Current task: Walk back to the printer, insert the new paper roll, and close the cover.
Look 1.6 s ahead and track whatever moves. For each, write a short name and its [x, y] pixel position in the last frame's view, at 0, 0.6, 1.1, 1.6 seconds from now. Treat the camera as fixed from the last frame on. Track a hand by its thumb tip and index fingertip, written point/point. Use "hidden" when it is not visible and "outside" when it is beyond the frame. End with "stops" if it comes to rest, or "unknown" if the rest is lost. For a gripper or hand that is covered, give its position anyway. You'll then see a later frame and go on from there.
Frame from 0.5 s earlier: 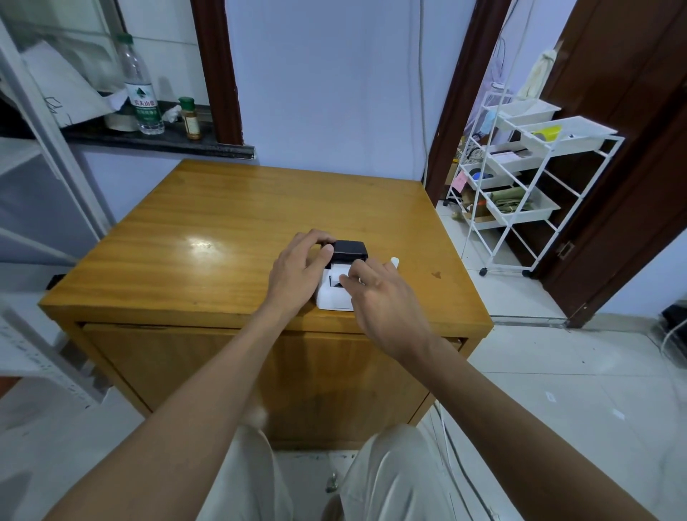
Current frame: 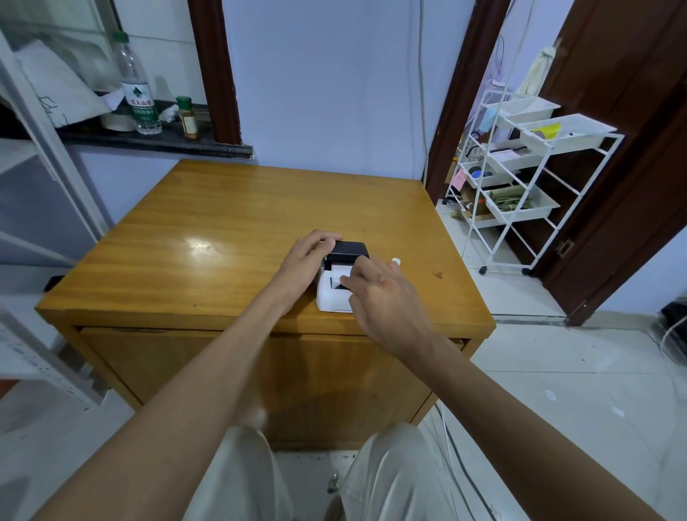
left hand: [330, 238]/[345, 238] [334, 249]/[344, 241] [337, 254]/[342, 242] [336, 257]/[340, 244]

